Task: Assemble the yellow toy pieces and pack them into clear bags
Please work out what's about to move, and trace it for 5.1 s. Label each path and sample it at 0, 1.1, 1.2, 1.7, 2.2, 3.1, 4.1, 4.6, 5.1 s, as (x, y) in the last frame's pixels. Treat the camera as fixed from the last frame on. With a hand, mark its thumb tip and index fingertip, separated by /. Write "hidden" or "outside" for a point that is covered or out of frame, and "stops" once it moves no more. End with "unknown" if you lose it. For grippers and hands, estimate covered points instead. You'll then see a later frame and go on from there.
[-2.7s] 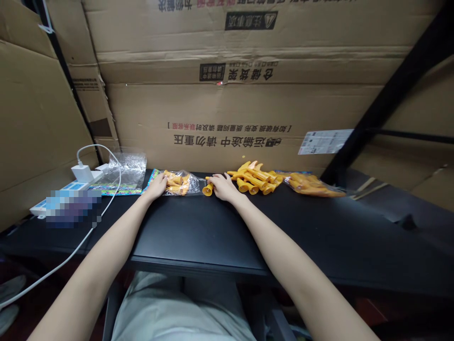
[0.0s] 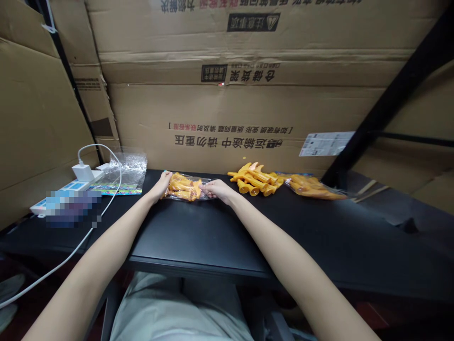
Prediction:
clear bag with colorful header, full of yellow toys: (186, 188) (182, 186) (186, 186) (187, 187) (189, 195) (191, 205) (189, 207) stops
right hand: (198, 189)/(204, 193) (209, 186)/(208, 188) (213, 181)/(213, 182) (210, 183)/(212, 191) (212, 183)/(212, 183) (207, 183)/(209, 182) (203, 185)/(208, 184) (207, 187)/(208, 184) (210, 187)/(209, 190)

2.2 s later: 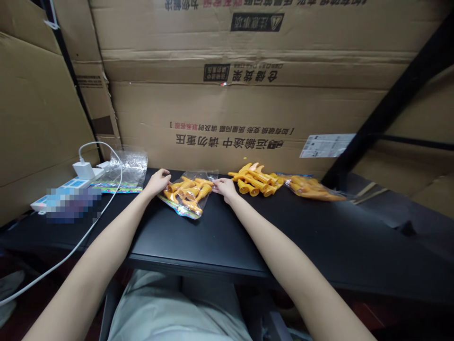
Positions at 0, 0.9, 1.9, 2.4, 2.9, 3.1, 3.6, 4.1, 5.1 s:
clear bag with colorful header, full of yellow toys: (189, 194) (191, 204) (189, 206) (190, 208) (190, 208) (189, 208) (188, 209) (185, 208) hidden
left hand: (170, 176)/(171, 174) (177, 180)/(172, 179) (176, 182)/(172, 180) (173, 184)/(172, 182) (167, 185)/(171, 187) (167, 185)/(172, 187) (168, 183)/(172, 186) (169, 178)/(174, 182) (164, 176)/(169, 173)
right hand: (213, 183)/(213, 183) (207, 183)/(209, 182) (203, 184)/(208, 184) (207, 187)/(208, 184) (210, 187)/(209, 189) (197, 185)/(208, 190) (192, 191)/(191, 190) (183, 189)/(186, 191) unknown

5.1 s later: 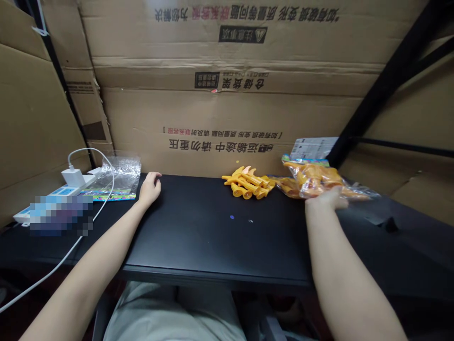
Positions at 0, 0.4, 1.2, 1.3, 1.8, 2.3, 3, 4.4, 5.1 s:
clear bag with colorful header: hidden hidden hidden hidden (118, 179) (133, 179) (155, 178) (169, 186) (163, 185)
yellow toy foot piece: hidden hidden hidden hidden (231, 179) (228, 180) (216, 186) (205, 189) (202, 193)
left hand: (158, 181)/(162, 177) (158, 181)/(163, 178) (157, 186)/(156, 177) (156, 188)/(151, 179) (158, 188)/(148, 183) (169, 191)/(164, 182) (163, 199)/(176, 185) (164, 192)/(165, 187) (185, 189)/(181, 189)

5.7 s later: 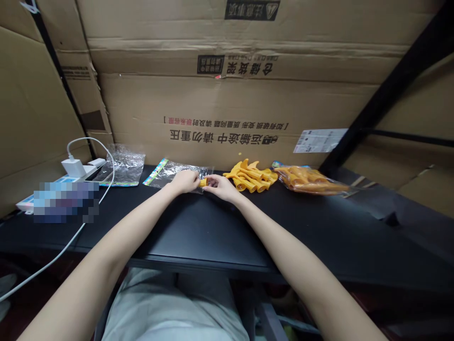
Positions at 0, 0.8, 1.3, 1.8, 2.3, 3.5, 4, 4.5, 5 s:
clear bag with colorful header: (175, 175) (183, 179) (187, 182) (190, 183) (177, 178) (172, 177) (172, 177) (174, 178) (179, 183)
yellow toy foot piece: (202, 183) (186, 183) (176, 184) (178, 188) (171, 184) (167, 182) (167, 182) (168, 183) (171, 187)
yellow toy foot piece: hidden hidden hidden hidden hidden hidden (227, 167) (208, 178) (193, 179)
left hand: (198, 179)/(196, 183) (160, 175)/(158, 174) (156, 172)/(159, 172) (169, 180)/(173, 179) (160, 179)/(165, 180) (157, 178)/(161, 176) (157, 179)/(161, 176) (157, 179)/(162, 176) (162, 181)/(168, 178)
right hand: (203, 188)/(202, 179) (198, 187)/(197, 183) (188, 190)/(188, 185) (187, 193)/(185, 186) (216, 169)/(213, 170) unknown

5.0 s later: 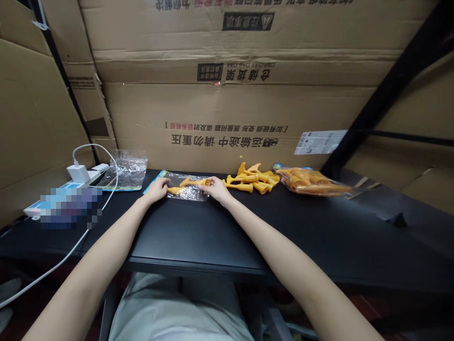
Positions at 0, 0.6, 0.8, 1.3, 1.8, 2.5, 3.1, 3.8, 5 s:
clear bag with colorful header: (181, 187) (189, 190) (189, 190) (188, 189) (181, 185) (178, 184) (179, 185) (179, 192) (181, 191)
yellow toy foot piece: (174, 190) (182, 197) (183, 197) (180, 195) (172, 190) (170, 189) (171, 191) (175, 196) (176, 197)
yellow toy foot piece: (195, 183) (188, 185) (189, 185) (185, 182) (174, 178) (173, 177) (172, 179) (179, 184) (178, 180)
yellow toy foot piece: (239, 187) (239, 187) (239, 187) (239, 187) (235, 186) (225, 185) (205, 185) (198, 183) (183, 186)
left hand: (165, 185)/(171, 181) (173, 190)/(181, 183) (174, 190)/(181, 183) (170, 188)/(178, 185) (161, 185)/(168, 183) (160, 184)/(166, 182) (160, 185)/(166, 182) (172, 187)/(178, 183) (175, 185)/(169, 178)
right hand: (200, 186)/(203, 182) (195, 193)/(199, 190) (194, 193)/(198, 189) (199, 187)/(197, 183) (228, 186)/(226, 184) (221, 187)/(218, 186) (213, 188)/(208, 183) (208, 188)/(202, 186) (199, 191)/(192, 191)

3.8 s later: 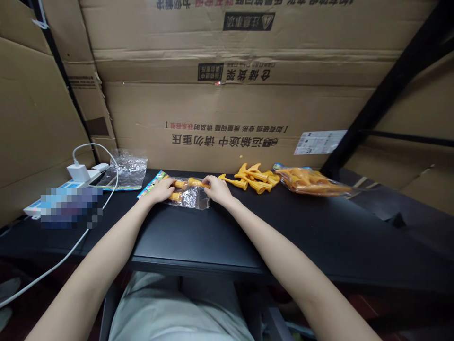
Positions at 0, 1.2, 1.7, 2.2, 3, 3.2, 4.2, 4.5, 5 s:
yellow toy foot piece: (179, 184) (178, 180) (178, 179) (175, 178) (172, 177) (173, 178) (177, 180) (180, 180) (181, 178)
yellow toy foot piece: (198, 183) (183, 186) (181, 185) (179, 184) (176, 183) (177, 183) (179, 184) stops
yellow toy foot piece: (234, 182) (234, 182) (234, 182) (229, 180) (214, 177) (204, 180) (194, 190) (192, 190) (189, 189)
left hand: (172, 187)/(178, 183) (175, 185)/(169, 178) (172, 183)/(172, 182) unknown
right hand: (208, 188)/(203, 185) (199, 191)/(193, 191) (200, 190)/(194, 189) (229, 183)/(228, 180) (216, 171)/(219, 165) (214, 175)/(214, 173) (199, 189)/(205, 193) (199, 193)/(204, 192) (200, 192)/(201, 191)

